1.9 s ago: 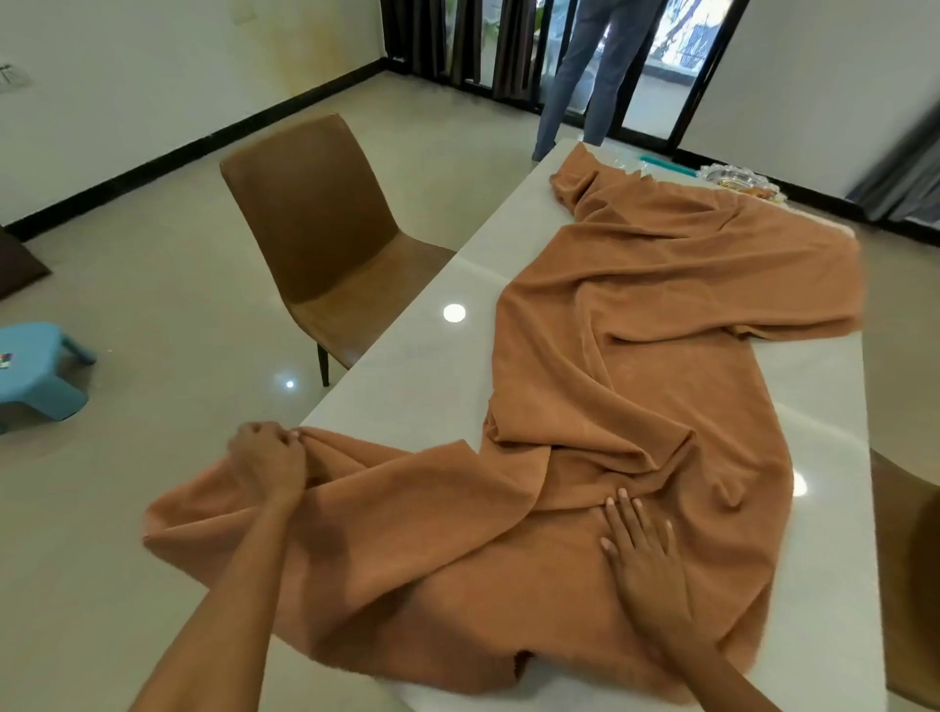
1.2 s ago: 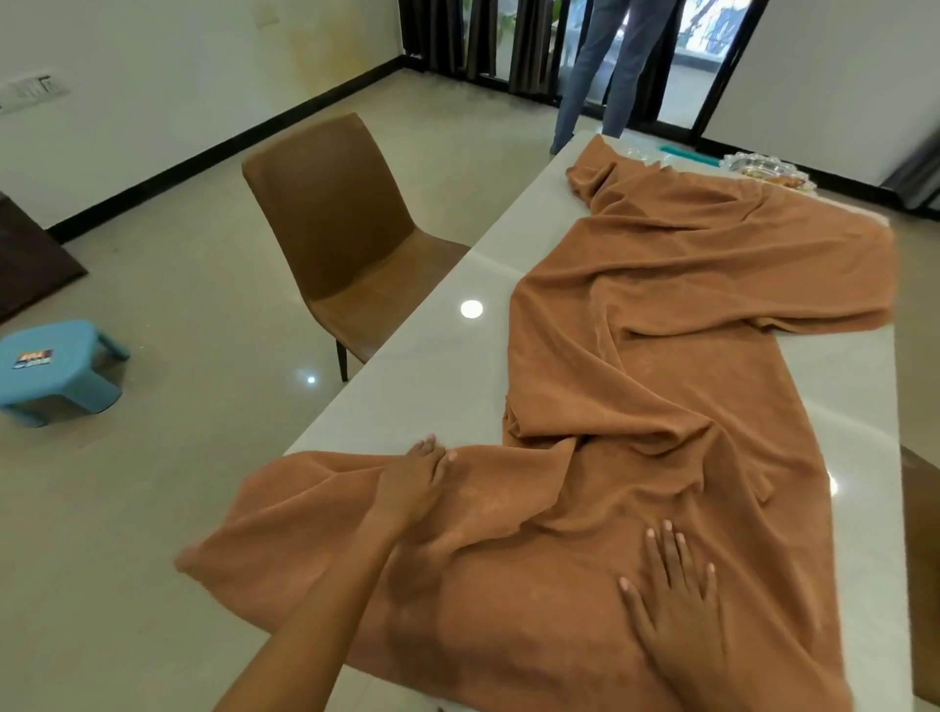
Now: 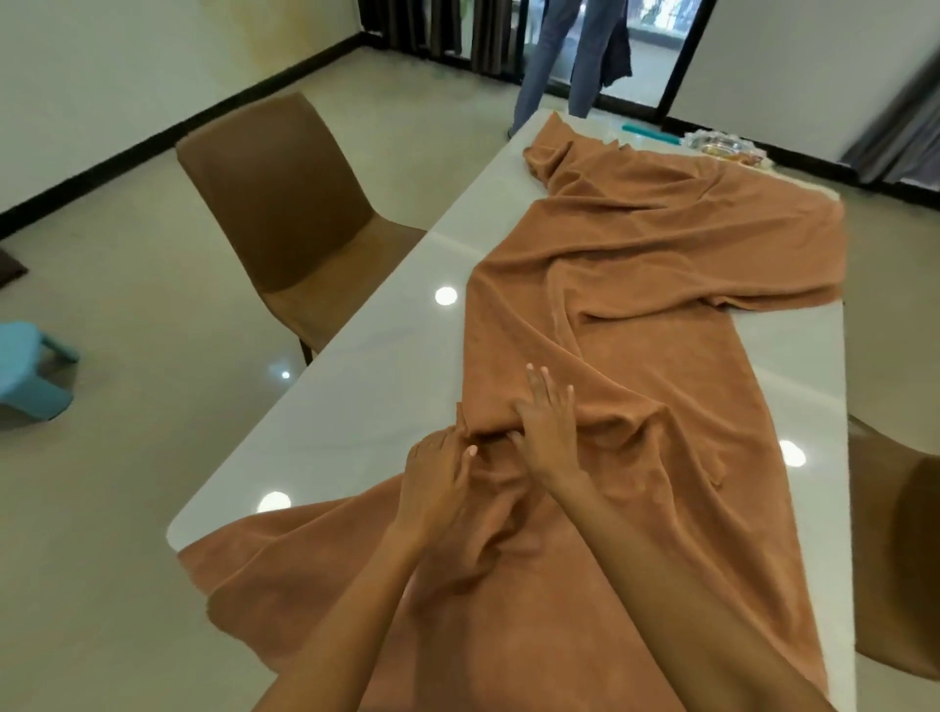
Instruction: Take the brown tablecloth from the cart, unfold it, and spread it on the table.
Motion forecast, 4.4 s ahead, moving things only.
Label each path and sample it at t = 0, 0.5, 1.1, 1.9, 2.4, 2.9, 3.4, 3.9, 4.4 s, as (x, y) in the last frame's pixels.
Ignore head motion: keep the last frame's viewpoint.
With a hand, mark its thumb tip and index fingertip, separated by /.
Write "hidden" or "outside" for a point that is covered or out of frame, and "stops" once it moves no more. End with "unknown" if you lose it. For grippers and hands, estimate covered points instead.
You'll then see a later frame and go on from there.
brown tablecloth: (599, 389) (598, 361) (593, 367) (565, 356) (560, 330) (554, 348) (558, 345) (590, 364) (593, 370)
left hand: (478, 449)/(478, 437) (463, 393)/(457, 371) (440, 394)/(433, 389) (369, 338)/(355, 352) (402, 285)/(379, 254) (482, 445)/(476, 438) (496, 512)/(495, 469) (504, 542)/(496, 509) (477, 488)/(466, 476)
right hand: (517, 435)/(511, 413) (561, 369)/(557, 343) (563, 440)/(589, 426) (635, 448)/(651, 426) (631, 404)/(649, 380) (579, 483)/(627, 471) (548, 531)/(554, 537) (574, 554)/(584, 524) (501, 526)/(512, 519)

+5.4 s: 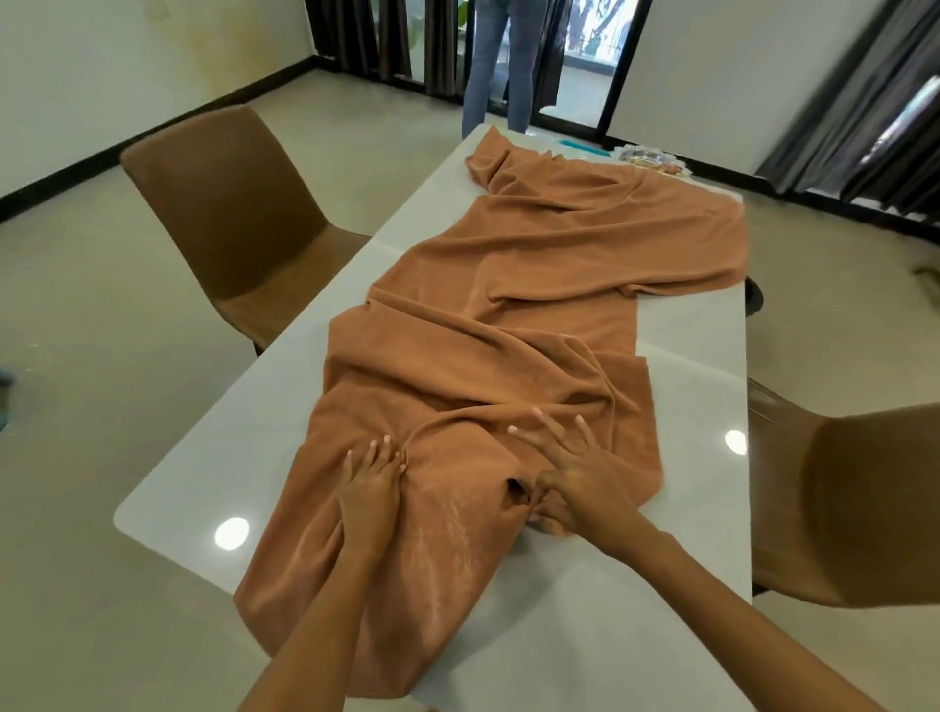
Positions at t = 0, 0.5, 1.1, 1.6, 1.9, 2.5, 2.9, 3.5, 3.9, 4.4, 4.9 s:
brown tablecloth: (502, 335) (512, 325) (503, 328) (517, 314) (518, 335) (516, 363) (506, 366) (512, 356) (516, 359) (497, 345) (506, 334)
left hand: (400, 473)/(403, 471) (341, 256)/(341, 270) (497, 477)/(464, 424) (384, 369)/(388, 362) (359, 368)/(359, 375) (420, 389)/(404, 390) (307, 460)/(297, 450) (322, 501)/(315, 504) (317, 474)/(311, 469) (337, 410)/(346, 407) (378, 387)/(369, 374)
right hand: (513, 508)/(520, 474) (551, 406)/(560, 395) (544, 426)/(555, 395) (618, 362)/(622, 353) (596, 402)/(594, 402) (464, 443)/(445, 421) (661, 562)/(626, 524) (618, 497)/(602, 493) (510, 414)/(511, 408) (376, 386)/(402, 355) (526, 365)/(526, 372)

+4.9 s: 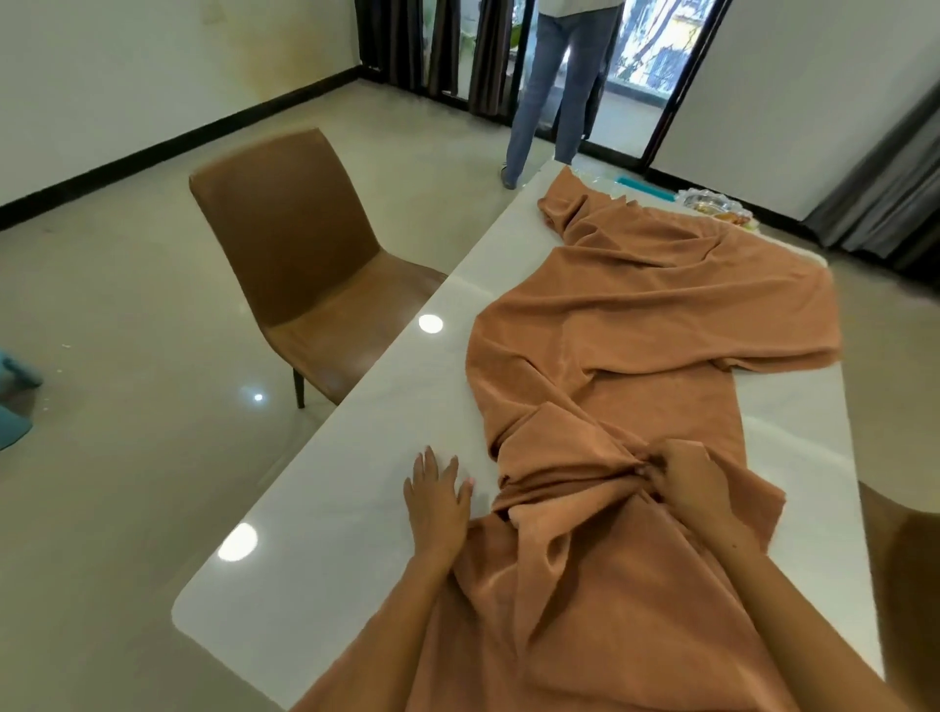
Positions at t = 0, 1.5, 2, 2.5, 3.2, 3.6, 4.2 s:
brown tablecloth: (617, 426) (592, 407) (611, 409) (611, 413) (773, 583) (705, 559) (679, 508)
left hand: (467, 471)/(452, 451) (436, 480)/(445, 486) (340, 370)/(301, 363) (569, 668)/(560, 609) outside outside outside
right hand: (641, 467)/(639, 473) (619, 525)/(622, 509) (678, 490)/(686, 468) (590, 709)/(611, 701) outside outside outside

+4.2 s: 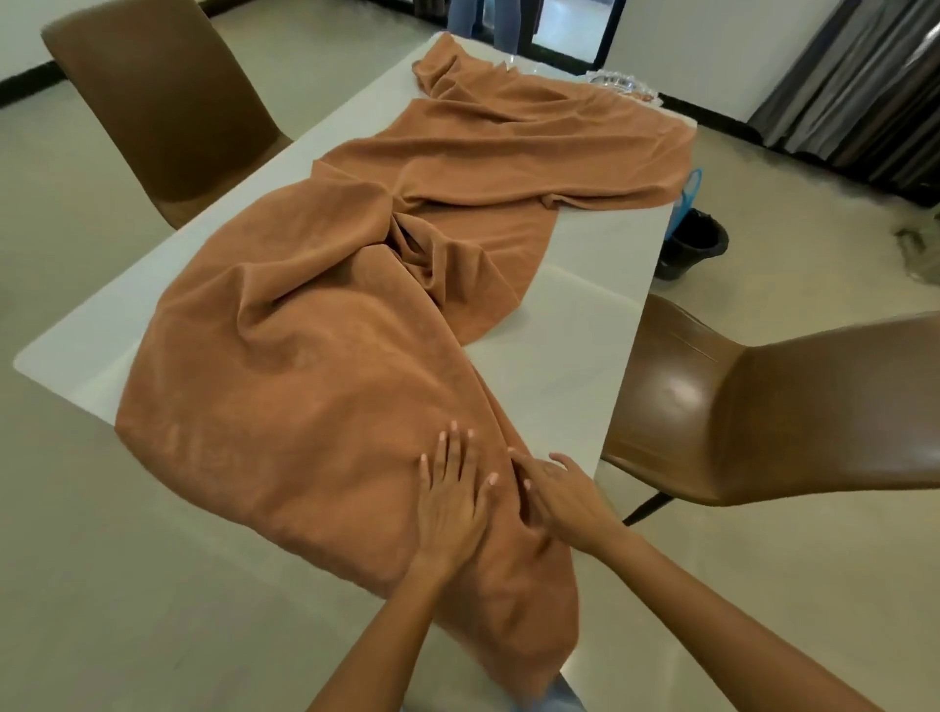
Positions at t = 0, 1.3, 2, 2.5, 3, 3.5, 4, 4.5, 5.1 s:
brown tablecloth: (404, 250) (430, 249) (458, 243) (511, 247) (523, 259) (513, 275) (476, 288) (440, 268) (411, 201)
left hand: (487, 469)/(462, 432) (476, 439)/(445, 425) (545, 377)/(504, 365) (548, 411)/(496, 402) (546, 455)/(499, 436) (496, 445)/(453, 435) (412, 441)/(370, 435) (249, 356)/(207, 336) (245, 321)/(261, 311)
right hand: (523, 477)/(507, 449) (522, 330)/(496, 317) (536, 295)/(516, 268) (615, 303)/(597, 272) (583, 329)/(559, 301) (470, 407)/(443, 386) (355, 370)/(349, 340) (353, 374)/(349, 347) (276, 249)/(332, 235)

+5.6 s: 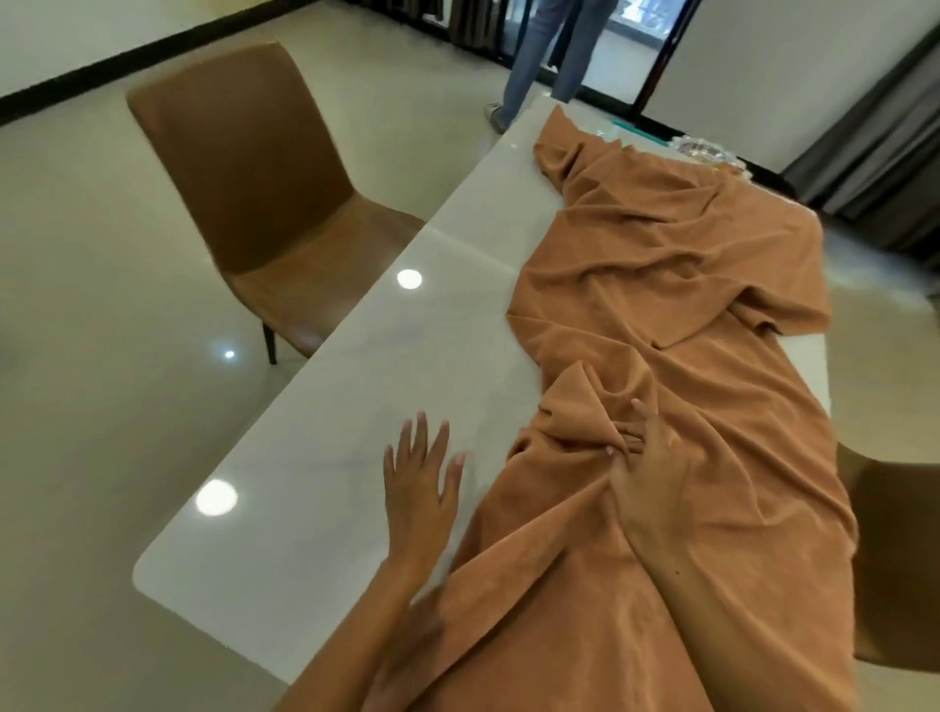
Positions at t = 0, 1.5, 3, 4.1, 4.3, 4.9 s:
brown tablecloth: (668, 389) (721, 383) (634, 384) (550, 347) (545, 345) (508, 357)
left hand: (454, 454)/(442, 419) (606, 434)/(604, 435) (398, 411)/(397, 424) (315, 417)/(293, 387) (288, 426)/(270, 399) (211, 406)/(241, 408)
right hand: (612, 451)/(630, 398) (675, 400)/(655, 400) (514, 374)/(549, 349) (458, 362)/(491, 336) (363, 452)/(383, 416) (381, 439)/(398, 405)

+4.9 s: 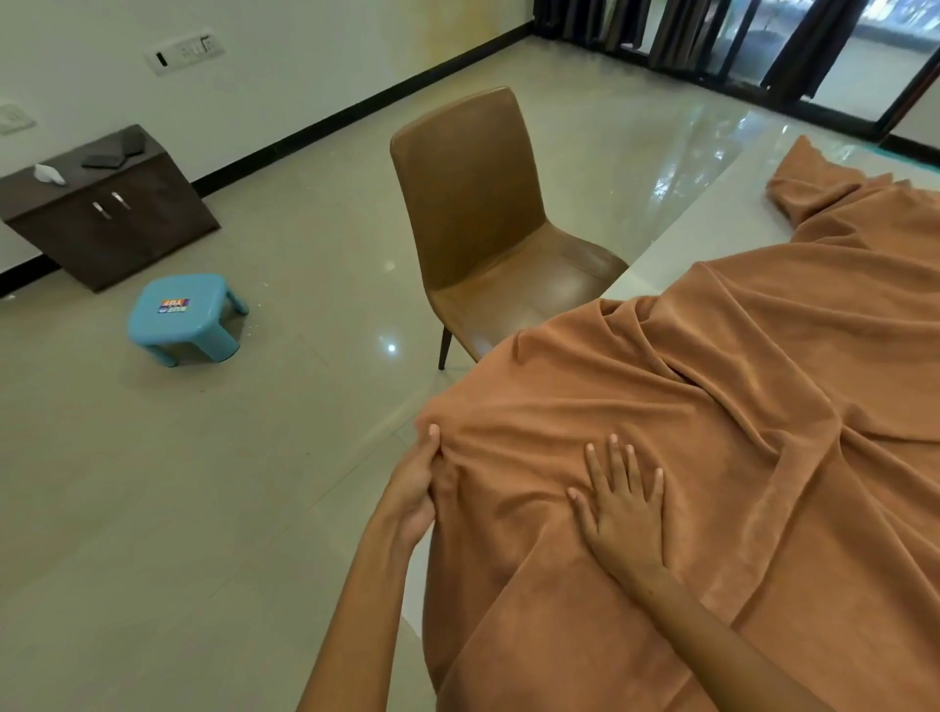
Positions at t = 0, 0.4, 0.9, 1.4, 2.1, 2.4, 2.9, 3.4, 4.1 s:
brown tablecloth: (749, 433) (725, 439) (728, 455) (823, 470) outside outside outside outside outside
left hand: (442, 424)/(462, 429) (336, 399)/(296, 415) (498, 545)/(474, 502) (548, 538)/(501, 495) outside outside outside outside outside
right hand: (577, 486)/(592, 452) (580, 482)/(599, 453) (561, 517)/(577, 476) (764, 668)/(777, 620) outside outside outside outside outside

